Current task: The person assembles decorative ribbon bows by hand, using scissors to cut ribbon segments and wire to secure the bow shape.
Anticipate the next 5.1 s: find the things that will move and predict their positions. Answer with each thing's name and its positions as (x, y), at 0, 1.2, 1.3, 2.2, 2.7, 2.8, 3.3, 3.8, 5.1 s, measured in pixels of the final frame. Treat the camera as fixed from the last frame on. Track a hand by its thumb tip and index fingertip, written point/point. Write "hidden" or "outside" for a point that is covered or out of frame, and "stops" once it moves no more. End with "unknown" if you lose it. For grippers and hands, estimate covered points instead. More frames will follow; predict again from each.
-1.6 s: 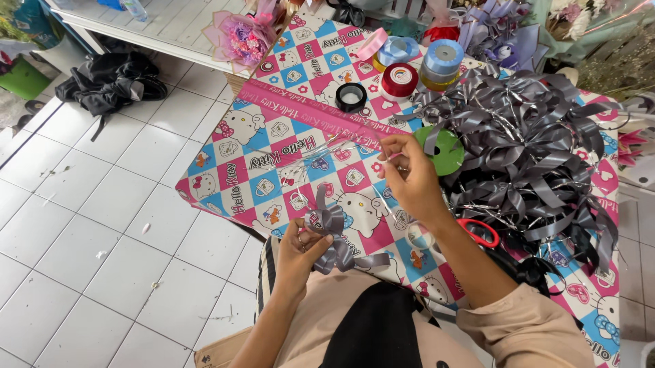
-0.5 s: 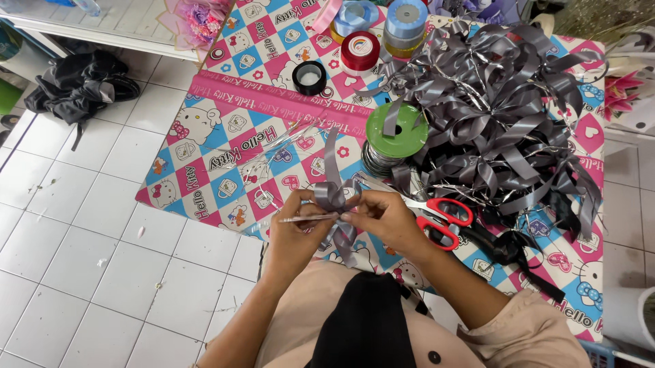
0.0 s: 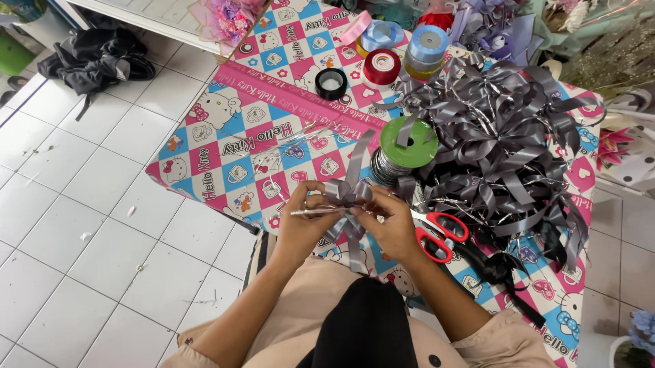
grey ribbon bow: (348, 201) (352, 202) (349, 201) (357, 206) (362, 221) (364, 224) (355, 230) (353, 222) (345, 217)
silver wire twist tie: (317, 212) (316, 212) (315, 213) (305, 242) (330, 210) (332, 211) (341, 215) (345, 217) (361, 213)
left hand: (344, 213)/(329, 189) (342, 215)/(323, 190) (339, 212)/(316, 195) (341, 215)/(339, 197) (341, 219)/(330, 195) (343, 219)/(331, 196) (340, 217)/(336, 213) (345, 228)/(345, 221) (342, 221)/(350, 209)
right hand: (351, 207)/(353, 204) (348, 212)/(348, 208) (346, 213)/(345, 208) (351, 214)/(351, 202) (355, 214)/(357, 216) (354, 220)/(355, 218) (346, 222)/(346, 214) (345, 223)/(349, 218) (363, 220)/(355, 221)

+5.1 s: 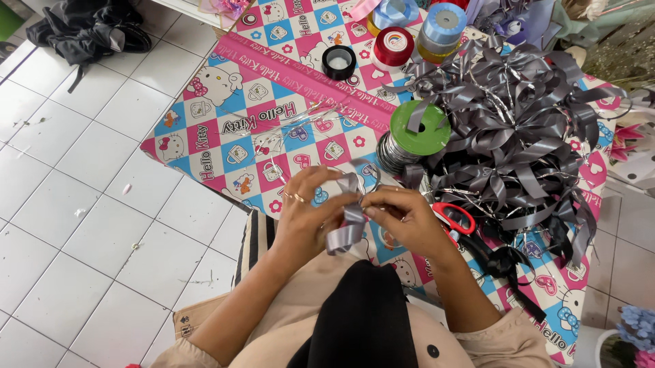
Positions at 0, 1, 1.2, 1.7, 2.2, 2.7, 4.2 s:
grey ribbon bow: (350, 204) (327, 187) (326, 181) hidden hidden hidden hidden
silver wire twist tie: (366, 200) (348, 195) (364, 194) hidden hidden hidden hidden
pile of grey ribbon bows: (504, 135) (504, 135) (504, 135) (504, 135) (516, 131) (502, 132) (512, 142)
left hand: (347, 209)/(355, 196) (316, 189)/(319, 197) (322, 188)/(325, 189) (340, 211)/(346, 211) (336, 214)/(344, 213) (338, 219)/(343, 216) (335, 199)/(335, 196)
right hand: (368, 208)/(360, 209) (364, 201)/(362, 197) (395, 200)/(391, 200) (581, 145)/(592, 142) (464, 170)/(505, 94) (507, 162)/(524, 134) (554, 118)/(543, 114)

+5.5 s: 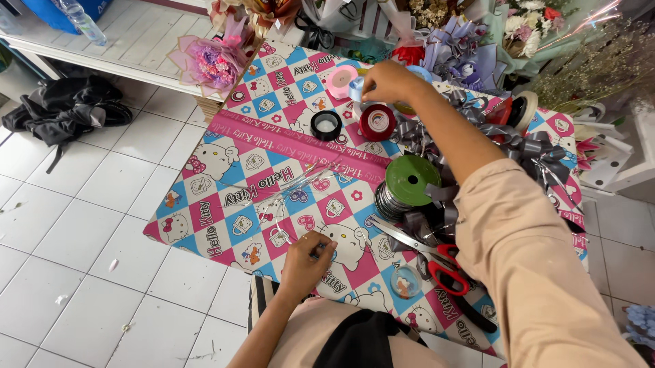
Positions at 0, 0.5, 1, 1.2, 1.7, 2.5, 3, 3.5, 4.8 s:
light blue ribbon roll: (361, 90) (342, 211) (343, 233) (345, 234) (344, 233) (335, 236) (340, 245) (345, 245) (344, 248)
left hand: (333, 244)/(331, 246) (328, 249)/(321, 220) (338, 252)/(328, 220) (336, 250)/(328, 221) (331, 245)/(327, 220) (311, 238)/(322, 216) (328, 249)/(313, 217) (332, 250)/(329, 232) (338, 251)/(336, 235)
right hand: (363, 102)/(362, 98) (364, 229)/(367, 233) (365, 243)/(370, 241) (381, 226)/(390, 225) (405, 217)/(405, 212) (447, 211)/(459, 205) (366, 258)/(371, 211) (357, 257)/(358, 234) (363, 250)/(360, 248)

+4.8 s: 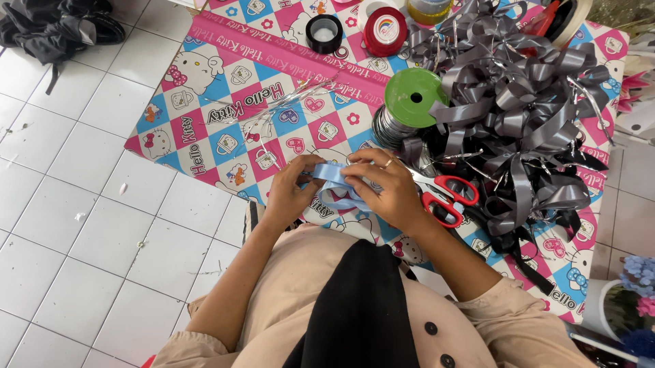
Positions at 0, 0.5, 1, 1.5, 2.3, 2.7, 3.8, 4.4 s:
light blue ribbon roll: (331, 176) (330, 172) (308, 161) (316, 168) (353, 208) (358, 221) (362, 225) (358, 227)
left hand: (325, 179)/(323, 162) (314, 176)/(314, 155) (316, 168)/(295, 147) (324, 182)/(308, 149) (357, 190)/(371, 179) (361, 192)/(364, 181) (370, 209)/(377, 194) (363, 212)/(371, 194)
right hand: (347, 176)/(344, 173) (366, 171)/(364, 178) (404, 153)/(401, 157) (409, 148)/(405, 151) (383, 172)/(404, 160) (367, 181)/(370, 179) (378, 187)/(379, 189) (382, 185)/(377, 184)

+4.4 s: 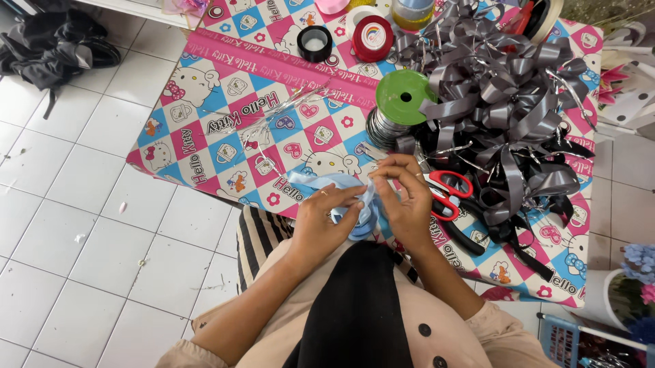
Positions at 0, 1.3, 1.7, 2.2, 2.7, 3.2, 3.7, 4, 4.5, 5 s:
left hand: (361, 206)/(367, 188) (356, 205)/(363, 189) (357, 205)/(364, 186) (348, 206)/(354, 188) (344, 207)/(351, 191) (341, 200)/(342, 180) (298, 167)/(275, 159) (195, 158)/(163, 156) (338, 199)/(317, 147) (324, 203)/(321, 192)
right hand: (377, 178)/(373, 177) (371, 184)/(367, 185) (379, 172)/(379, 175) (427, 110)/(425, 105) (415, 113)/(406, 115) (428, 134)/(424, 95) (348, 255)/(344, 219) (398, 170)/(412, 166) (395, 205)/(397, 201) (411, 145)/(425, 133)

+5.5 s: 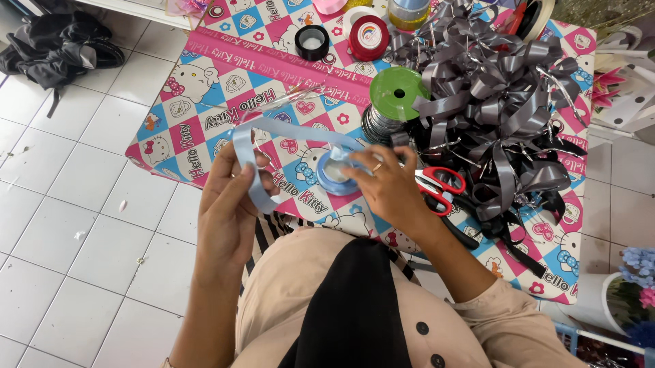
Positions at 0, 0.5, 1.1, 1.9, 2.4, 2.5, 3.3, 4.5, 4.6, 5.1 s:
light blue ribbon roll: (339, 171) (337, 169) (337, 167) (335, 166) (339, 166) (338, 165) (341, 161) (334, 173) (332, 177) (355, 174)
left hand: (247, 169)/(250, 142) (298, 179)/(296, 157) (347, 200)/(351, 195) (360, 198)/(339, 171) (367, 213)/(351, 172) (371, 216)/(355, 173) (355, 180)/(346, 173) (342, 177)/(334, 169) (325, 168)/(317, 158) (232, 154)/(232, 153)
right hand: (359, 180)/(346, 171) (333, 213)/(333, 210) (363, 208)/(349, 219) (362, 153)/(354, 154) (385, 119)/(391, 118) (385, 120)/(391, 118) (356, 152)/(349, 142) (353, 168)/(333, 155) (342, 182)/(333, 156) (395, 140)/(386, 137)

